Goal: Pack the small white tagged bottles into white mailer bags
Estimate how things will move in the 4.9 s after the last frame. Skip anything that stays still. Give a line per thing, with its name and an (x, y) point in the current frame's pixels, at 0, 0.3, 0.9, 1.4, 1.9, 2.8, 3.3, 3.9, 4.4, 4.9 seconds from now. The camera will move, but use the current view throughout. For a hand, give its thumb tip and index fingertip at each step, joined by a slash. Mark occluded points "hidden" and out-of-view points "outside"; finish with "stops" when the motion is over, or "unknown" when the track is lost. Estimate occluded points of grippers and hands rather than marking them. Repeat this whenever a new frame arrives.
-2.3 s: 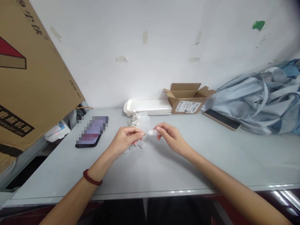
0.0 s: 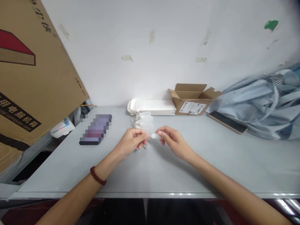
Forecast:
small white tagged bottle: (156, 136) (153, 130) (144, 137) (130, 157) stops
white bubble mailer bag: (153, 104) (153, 104) (153, 104) (153, 104) (152, 103) (154, 103) (163, 123) (167, 123) (166, 120) (172, 119)
left hand: (150, 136)/(147, 142) (142, 128)/(141, 133) (135, 133)/(132, 138) (129, 122)/(129, 130) (132, 109)/(134, 111) (132, 111)/(132, 107) (145, 118)/(144, 115) (144, 118)/(143, 119) (143, 117)/(141, 121) (139, 133)/(141, 129)
right hand: (158, 132)/(156, 136) (163, 126)/(159, 126) (167, 124)/(164, 118) (164, 118)/(164, 111) (162, 117)/(163, 108) (165, 121)/(162, 114) (156, 136)/(157, 111) (158, 130)/(157, 114) (165, 127)/(162, 113) (166, 124)/(166, 111)

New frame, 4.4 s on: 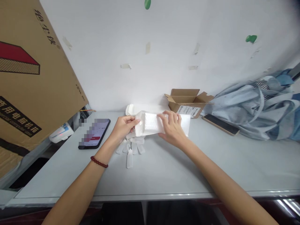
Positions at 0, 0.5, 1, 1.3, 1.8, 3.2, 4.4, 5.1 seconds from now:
small white tagged bottle: (130, 159) (130, 159) (130, 159) (130, 159) (130, 159) (129, 159) (140, 125) (142, 123)
white bubble mailer bag: (162, 124) (168, 122) (166, 124) (168, 126) (167, 127) (170, 124) (166, 126) (166, 126)
small white tagged bottle: hidden (138, 136) (136, 116) (141, 119) (141, 123) hidden hidden hidden
left hand: (141, 121)/(139, 124) (137, 137)/(139, 132) (129, 115)/(127, 111) (136, 120)/(137, 117) (139, 123)/(135, 120) (134, 144)/(129, 146) (130, 117)/(129, 119) (135, 120)/(135, 121)

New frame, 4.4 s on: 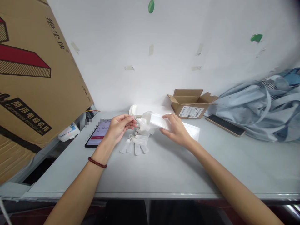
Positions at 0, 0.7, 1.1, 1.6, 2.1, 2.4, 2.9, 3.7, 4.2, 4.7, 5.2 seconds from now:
white bubble mailer bag: (170, 126) (169, 126) (169, 126) (168, 128) (165, 124) (178, 114) (173, 117) (174, 120) (170, 123) (166, 126) (166, 124)
small white tagged bottle: hidden hidden hidden hidden hidden (147, 124) (147, 124) (144, 124) (143, 118) hidden hidden
left hand: (134, 117)/(134, 119) (139, 119)/(139, 121) (141, 124)/(141, 126) (145, 127)/(148, 126) (141, 120)/(142, 118) (135, 129)/(136, 128) (137, 127)/(138, 126) (135, 124)/(135, 123) (133, 118)/(132, 116) (142, 125)/(149, 123) (134, 121)/(139, 119)
right hand: (161, 129)/(162, 119) (161, 129)/(162, 120) (161, 129)/(162, 119) (159, 132)/(159, 123) (163, 132)/(162, 116) (174, 119)/(178, 107) (169, 124)/(169, 111) (170, 126)/(168, 114) (167, 129)/(164, 117) (164, 133)/(159, 121) (165, 131)/(160, 119)

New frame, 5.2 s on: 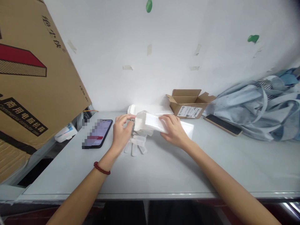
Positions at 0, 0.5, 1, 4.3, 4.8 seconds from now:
white bubble mailer bag: (164, 124) (162, 124) (167, 128) (185, 126) (185, 126)
left hand: (133, 121)/(138, 119) (142, 123)/(142, 129) (143, 122)/(147, 122) (137, 116)/(140, 112) (135, 110)/(138, 111)
right hand: (163, 131)/(159, 119) (161, 130)/(158, 117) (166, 130)/(155, 125) unknown

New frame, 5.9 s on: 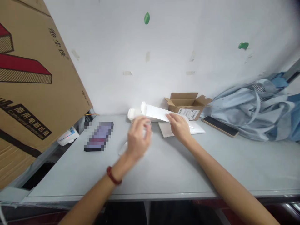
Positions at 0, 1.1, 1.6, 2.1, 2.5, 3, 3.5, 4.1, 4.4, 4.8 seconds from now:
white bubble mailer bag: (164, 114) (161, 116) (163, 115) (171, 113) (167, 119) (170, 134) (169, 131) (176, 128) (177, 127) (174, 129)
right hand: (174, 121)/(167, 115) (172, 122)/(167, 118) (174, 120)/(168, 117) (180, 119)/(171, 112) (173, 125)/(164, 115) (158, 144)/(155, 121) (159, 139)/(156, 122) (165, 129)/(164, 118) (166, 129)/(165, 120) (164, 132)/(163, 121)

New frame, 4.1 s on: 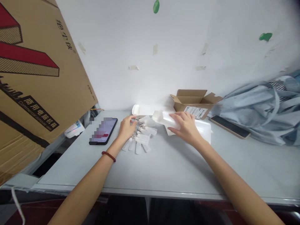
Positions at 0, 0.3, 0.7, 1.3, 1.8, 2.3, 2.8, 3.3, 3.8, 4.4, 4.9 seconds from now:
small white tagged bottle: (144, 120) (143, 119) (147, 118) (151, 120) hidden hidden hidden hidden hidden hidden hidden
small white tagged bottle: hidden hidden hidden hidden hidden (150, 133) (150, 133) (148, 136) (149, 137) (150, 120) (151, 123)
left hand: (136, 121)/(138, 119) (135, 118)/(136, 118) (138, 117)/(140, 117) (145, 121)/(147, 120) (150, 124)/(153, 122) (144, 127)/(142, 130) (147, 130)/(145, 131) (144, 130)/(145, 132) (147, 132)/(148, 134) (142, 118)/(142, 117) (146, 120)/(145, 118)
right hand: (170, 126)/(169, 115) (170, 127)/(170, 117) (169, 129)/(168, 119) (168, 129)/(166, 119) (166, 130)/(163, 121) (170, 128)/(167, 119) (170, 128)/(167, 119) (170, 129)/(167, 120) (170, 129)/(168, 119) (171, 129)/(167, 120) (167, 132)/(164, 122)

